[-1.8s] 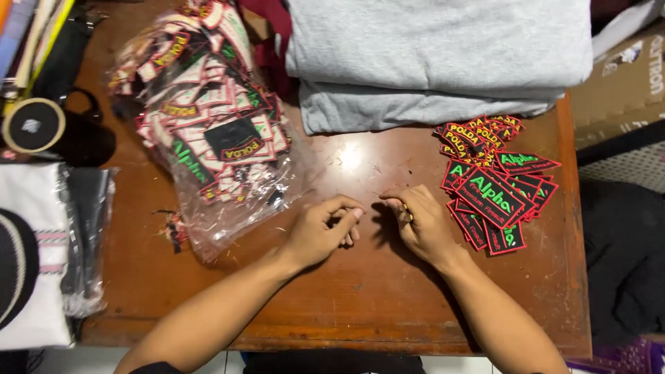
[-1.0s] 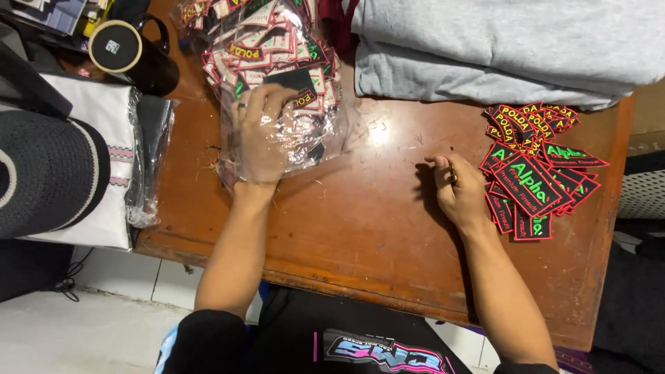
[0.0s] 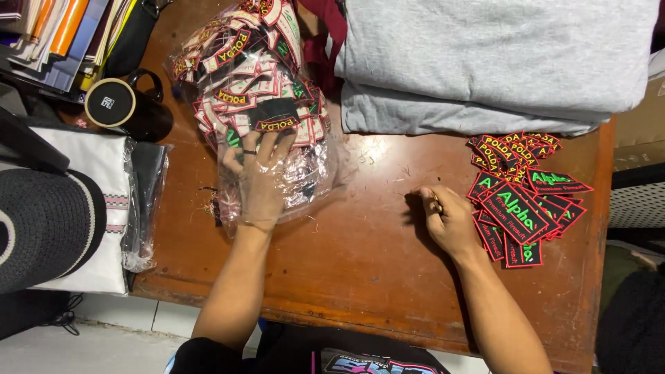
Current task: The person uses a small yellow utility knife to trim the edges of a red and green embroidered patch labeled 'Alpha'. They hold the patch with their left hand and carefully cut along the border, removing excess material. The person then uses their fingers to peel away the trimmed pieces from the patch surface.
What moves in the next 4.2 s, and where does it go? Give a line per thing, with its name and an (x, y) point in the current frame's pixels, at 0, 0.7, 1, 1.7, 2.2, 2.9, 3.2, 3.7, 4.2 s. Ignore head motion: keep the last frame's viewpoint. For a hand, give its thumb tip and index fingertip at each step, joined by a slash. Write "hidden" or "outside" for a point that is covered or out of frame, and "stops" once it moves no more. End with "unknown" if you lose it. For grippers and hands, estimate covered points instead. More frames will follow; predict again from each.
yellow-handled thread cutter: (437, 206) (437, 204) (437, 204) (438, 208) (437, 209) (434, 212) (455, 203) (452, 203) (427, 222)
embroidered Alpha patch: hidden hidden hidden (303, 172) (315, 197) (319, 252) (390, 220) (396, 193) (393, 190)
embroidered Alpha patch: hidden hidden hidden hidden hidden (321, 220) (308, 217) stops
left hand: (285, 160)/(290, 139) (311, 149)/(315, 131) (314, 147)/(301, 143) (277, 151)/(270, 151) (292, 191)/(292, 170) (300, 259)/(300, 253) (365, 228)/(367, 218) (376, 188)/(380, 186) (369, 187)/(376, 185)
right hand: (424, 192)/(418, 195) (425, 191)/(418, 194) (424, 190)/(417, 194) (424, 195)/(417, 200) (421, 197)/(415, 201) (419, 201)/(413, 202) (441, 192)/(420, 195) (425, 194)/(427, 185) (407, 209)/(405, 196)

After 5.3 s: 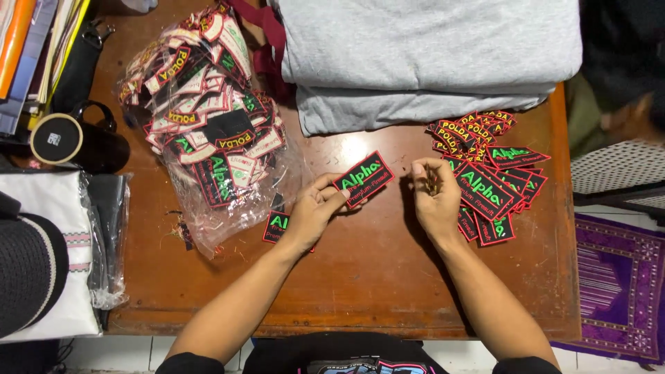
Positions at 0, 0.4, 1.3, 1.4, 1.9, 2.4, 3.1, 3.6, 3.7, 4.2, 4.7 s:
yellow-handled thread cutter: (432, 183) (412, 193) (399, 206) (401, 201) (401, 198) (399, 180) (377, 187) (372, 187) stops
embroidered Alpha patch: (363, 180) (366, 203) (363, 205) (369, 203) (357, 186) (349, 201) (347, 196) (353, 198) stops
left hand: (350, 193)/(353, 178) (353, 198)/(360, 187) (354, 197)/(353, 193) (355, 200)/(355, 193) (348, 189)/(346, 183) (349, 192)/(340, 192) (348, 188)/(348, 184) (350, 190)/(350, 185) (351, 191)/(351, 185) (352, 196)/(356, 189) (353, 195)/(357, 191)
right hand: (417, 167)/(416, 163) (383, 186)/(383, 181) (375, 194)/(374, 193) (382, 187)/(378, 188) (380, 190)/(378, 187) (388, 187)/(395, 164) (380, 193)/(378, 180) (379, 194)/(375, 182) stops

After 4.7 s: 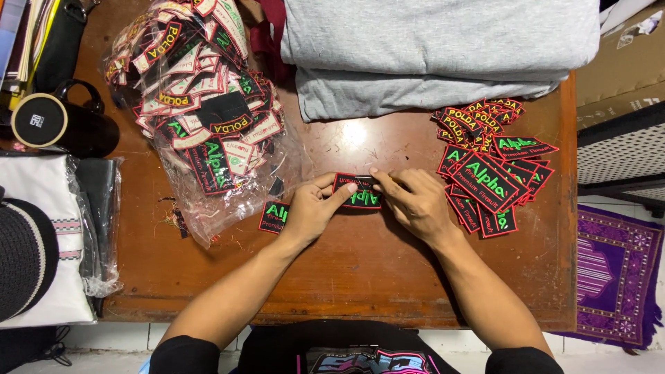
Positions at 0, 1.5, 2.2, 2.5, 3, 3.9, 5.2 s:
yellow-handled thread cutter: (374, 183) (390, 198) (395, 197) (394, 198) (398, 193) (383, 175) (376, 180)
right hand: (381, 188)/(374, 175) (373, 197)/(372, 189) (374, 197)/(373, 193) (374, 200)/(372, 198) (380, 197)/(378, 194) (385, 186)/(383, 158) (381, 187)/(375, 168)

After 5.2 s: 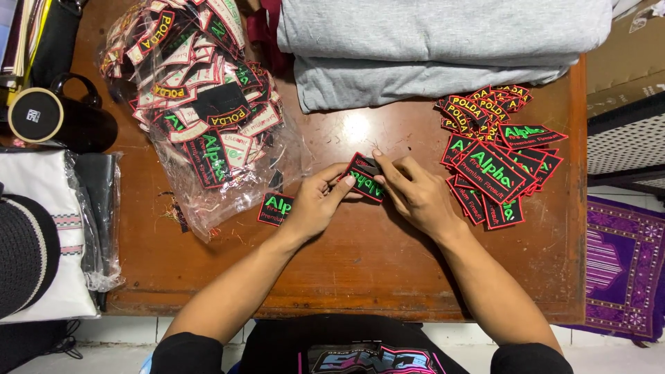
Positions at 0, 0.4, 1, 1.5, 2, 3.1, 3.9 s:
yellow-handled thread cutter: (377, 170) (377, 170) (378, 169) (378, 172) (379, 174) (391, 158) (371, 183)
left hand: (354, 177)/(366, 164) (357, 179)/(369, 166) (352, 177)/(362, 164) (355, 179)/(366, 166) (355, 180)/(367, 168) (347, 171)/(354, 162) (340, 169)/(354, 158)
right hand: (382, 178)/(376, 158) (380, 177)/(376, 158) (381, 177)/(378, 160) (382, 177)/(376, 162) (384, 178)/(376, 164) (392, 167)/(392, 148) (373, 188)/(364, 172)

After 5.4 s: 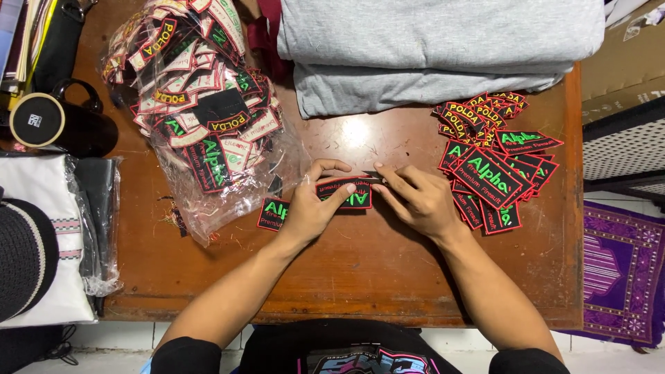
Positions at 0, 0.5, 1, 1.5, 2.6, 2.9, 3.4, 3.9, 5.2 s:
yellow-handled thread cutter: (378, 178) (374, 183) (389, 204) (377, 211) (389, 184) (380, 184) (405, 174) (388, 160) (397, 165)
embroidered Alpha patch: (345, 193) (347, 195) (349, 204) (351, 211) (346, 193) (344, 187) (360, 183) (369, 166) (372, 181)
left hand: (355, 185)/(348, 168) (347, 186)/(349, 168) (351, 196)/(354, 173) (358, 204)/(363, 181) (345, 185)/(349, 173) (344, 179)/(350, 172) (350, 185)/(344, 176) (366, 174)/(365, 160) (361, 177)/(368, 169)
right hand: (381, 185)/(377, 170) (380, 189)/(372, 173) (374, 200)/(371, 188) (367, 215)/(371, 196) (385, 193)/(384, 173) (379, 192)/(373, 173) (397, 178)/(401, 157) (383, 164)/(382, 143) (394, 176)/(386, 163)

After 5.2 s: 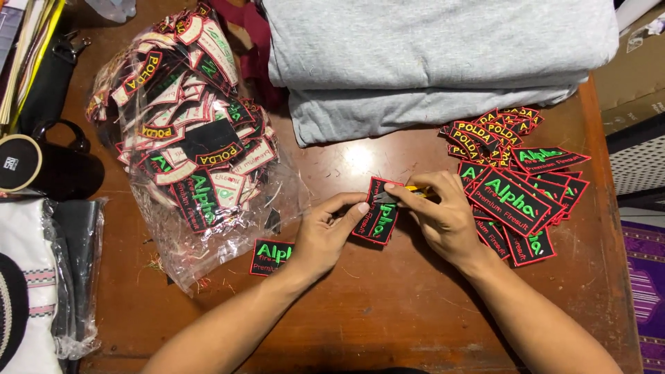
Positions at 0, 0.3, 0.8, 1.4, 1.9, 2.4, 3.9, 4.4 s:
yellow-handled thread cutter: (403, 191) (397, 192) (399, 194) (416, 176) (406, 212) (404, 213) (400, 195) (396, 196)
left hand: (363, 207)/(371, 197) (363, 207)/(370, 198) (366, 207)/(374, 199) (360, 206)/(361, 196) (371, 214)/(366, 204) (360, 208)/(368, 196) (346, 203)/(356, 209) (355, 200)/(367, 200)
right hand: (402, 204)/(391, 189) (400, 203)/(388, 189) (402, 203)/(389, 191) (420, 183)/(411, 162) (390, 213)/(397, 221) (395, 210)/(398, 215) (394, 203)/(392, 187) (391, 205)/(387, 194)

